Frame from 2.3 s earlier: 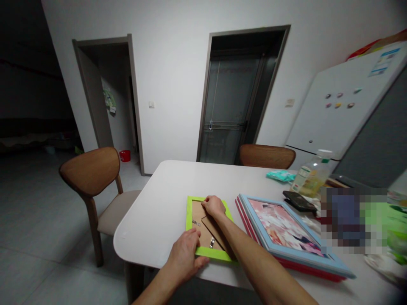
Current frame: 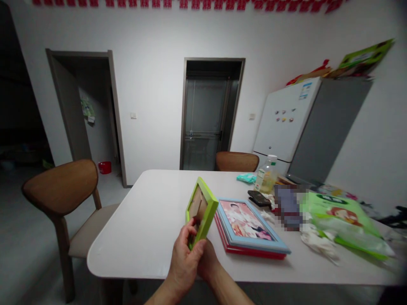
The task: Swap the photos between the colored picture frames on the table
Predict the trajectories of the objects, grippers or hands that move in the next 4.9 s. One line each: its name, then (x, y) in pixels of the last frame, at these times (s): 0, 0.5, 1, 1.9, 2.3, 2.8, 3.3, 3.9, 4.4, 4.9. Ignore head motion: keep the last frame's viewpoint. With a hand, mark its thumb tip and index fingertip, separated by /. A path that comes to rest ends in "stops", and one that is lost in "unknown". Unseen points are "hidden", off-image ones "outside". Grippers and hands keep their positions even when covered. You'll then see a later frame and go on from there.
green picture frame: (202, 213) (243, 210) (247, 220) (188, 197) (185, 197) (185, 197) (185, 197) (187, 202) (216, 226) (197, 262)
light blue picture frame: (247, 224) (247, 224) (248, 229) (188, 204) hidden hidden hidden (181, 197) stops
red picture frame: (248, 251) (248, 251) (256, 250) (188, 215) (179, 219) stops
brown backing board with stand: (198, 209) hidden hidden hidden hidden hidden hidden hidden (213, 227) (198, 261)
blue photo of woman in gown: hidden (242, 208) (246, 218) (188, 196) (184, 197) (184, 197) (184, 197) (186, 201) hidden hidden
left hand: (202, 238)/(198, 236) (224, 223)/(216, 214) (238, 248)/(229, 225) (168, 215)/(166, 201) (189, 191)/(174, 170) (176, 183)/(182, 194) (172, 181)/(182, 203) (182, 212)/(185, 217) (213, 256)/(215, 237) outside/(228, 285)

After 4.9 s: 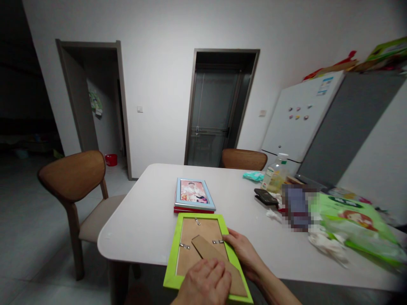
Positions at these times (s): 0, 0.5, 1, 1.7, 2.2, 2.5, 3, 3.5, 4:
green picture frame: (203, 252) (199, 237) (200, 237) (198, 237) (198, 237) (197, 238) (199, 237) (198, 237) (200, 241)
brown backing board with stand: (203, 252) (199, 237) (200, 237) (198, 236) (197, 237) (197, 237) (198, 236) (197, 235) (192, 226)
left hand: (233, 294)/(233, 275) (222, 274)/(225, 260) (183, 238)/(180, 218) (179, 238)/(178, 221) (179, 241)/(178, 220) (179, 241)/(179, 220) (179, 241)/(179, 220) (179, 239)/(179, 220) (182, 227)/(181, 222)
right hand: (222, 237)/(214, 228) (217, 229)/(215, 220) (214, 228)/(210, 224) (182, 231)/(182, 232) (194, 214)/(192, 215) (191, 215)/(189, 214) (203, 259)/(196, 257) (200, 241)/(196, 229) (196, 231)/(193, 219)

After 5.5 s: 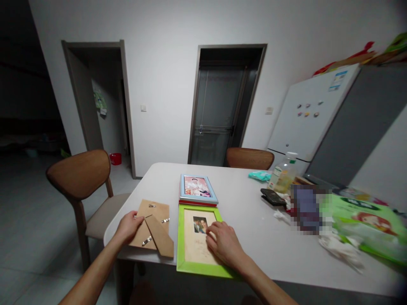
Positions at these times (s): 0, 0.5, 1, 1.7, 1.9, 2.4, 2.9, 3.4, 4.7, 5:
green picture frame: (205, 237) (212, 239) (210, 235) (213, 242) stops
brown backing board with stand: (151, 225) (150, 228) (150, 228) (150, 228) (150, 228) (150, 228) (150, 228) (150, 228) (151, 227) (166, 224)
blue photo of woman in gown: (203, 236) (210, 239) (198, 221) (181, 235) (181, 235) (180, 228) (196, 227) (215, 238) (210, 238) (210, 238)
left hand: (143, 217)/(142, 216) (202, 252)/(199, 229) (204, 239)/(209, 218) (156, 247)/(160, 235) (165, 251)/(169, 235) (176, 263)/(188, 233) (188, 229)/(190, 219) (200, 261)/(201, 238) (137, 260)/(144, 237) (157, 251)/(160, 230)
right hand: (212, 234)/(210, 234) (225, 229)/(227, 215) (220, 221)/(225, 208) (231, 229)/(230, 224) (228, 227)/(227, 217) (194, 224)/(193, 209) (210, 223)/(205, 217) (224, 226)/(215, 216) (154, 251)/(156, 233) (181, 242)/(175, 228)

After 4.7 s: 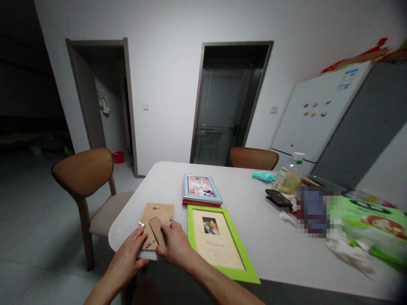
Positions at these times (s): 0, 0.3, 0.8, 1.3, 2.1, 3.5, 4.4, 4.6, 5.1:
green picture frame: (216, 239) (216, 239) (214, 238) (213, 238) (212, 237) (214, 238) (213, 239) (214, 240) (234, 228)
brown backing board with stand: (155, 226) (171, 223) (214, 237) (213, 238) (212, 237) (214, 237) (212, 239) (214, 240) (232, 228)
left hand: (142, 259)/(148, 236) (162, 250)/(165, 229) (210, 266)/(208, 248) (216, 283)/(210, 251) (213, 280)/(209, 254) (210, 282)/(206, 258) (211, 281)/(206, 257) (228, 292)/(224, 258) (239, 268)/(236, 260)
right hand: (159, 249)/(161, 231) (186, 241)/(180, 228) (234, 257)/(223, 243) (228, 240)/(223, 231) (213, 238)/(207, 237) (213, 231)/(207, 227) (207, 207)/(209, 211) (227, 217)/(225, 220) unknown

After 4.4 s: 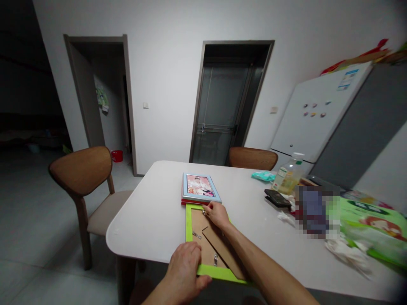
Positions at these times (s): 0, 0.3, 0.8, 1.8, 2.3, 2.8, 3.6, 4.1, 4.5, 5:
green picture frame: (212, 239) (213, 239) (235, 228) (262, 230) stops
light blue picture frame: (200, 186) (200, 186) (200, 186) (200, 186) (201, 186) (200, 204) (205, 237) stops
brown backing board with stand: (211, 238) (213, 239) (230, 227) hidden hidden hidden hidden hidden hidden hidden
pink portrait photo: (200, 186) (200, 186) (200, 186) (200, 186) (201, 185) (202, 203) hidden hidden hidden hidden
left hand: (209, 281)/(205, 257) (227, 292)/(222, 258) (238, 269)/(235, 261) (251, 258)/(246, 242) (198, 211)/(194, 208) (200, 213)/(198, 205) (221, 273)/(225, 263) (199, 253)/(198, 233) (187, 246)/(184, 226) (181, 244)/(186, 224)
right hand: (206, 207)/(208, 211) (226, 217)/(224, 219) unknown

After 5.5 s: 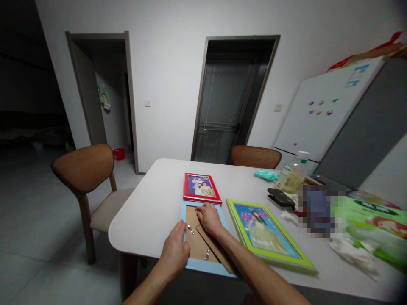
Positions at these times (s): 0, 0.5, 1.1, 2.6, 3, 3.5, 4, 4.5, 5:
brown backing board with stand: (206, 234) (206, 234) (207, 234) (157, 226) stops
pink portrait photo: hidden hidden hidden (208, 225) (177, 221) (178, 228) (177, 228) (194, 219) (212, 234)
left hand: (183, 243)/(186, 224) (183, 243)/(186, 223) (187, 240)/(187, 223) (223, 254)/(223, 227) (167, 223)/(167, 209) (162, 238)/(162, 228) (183, 255)/(183, 234) (187, 219)/(187, 208) (198, 253)/(198, 233)
right hand: (199, 211)/(197, 211) (211, 255)/(203, 248) (212, 239)/(205, 226) (223, 216)/(227, 202) (229, 223)/(228, 212) (226, 227)/(224, 222) (194, 228)/(192, 214) (207, 215)/(209, 206) (225, 222)/(221, 211)

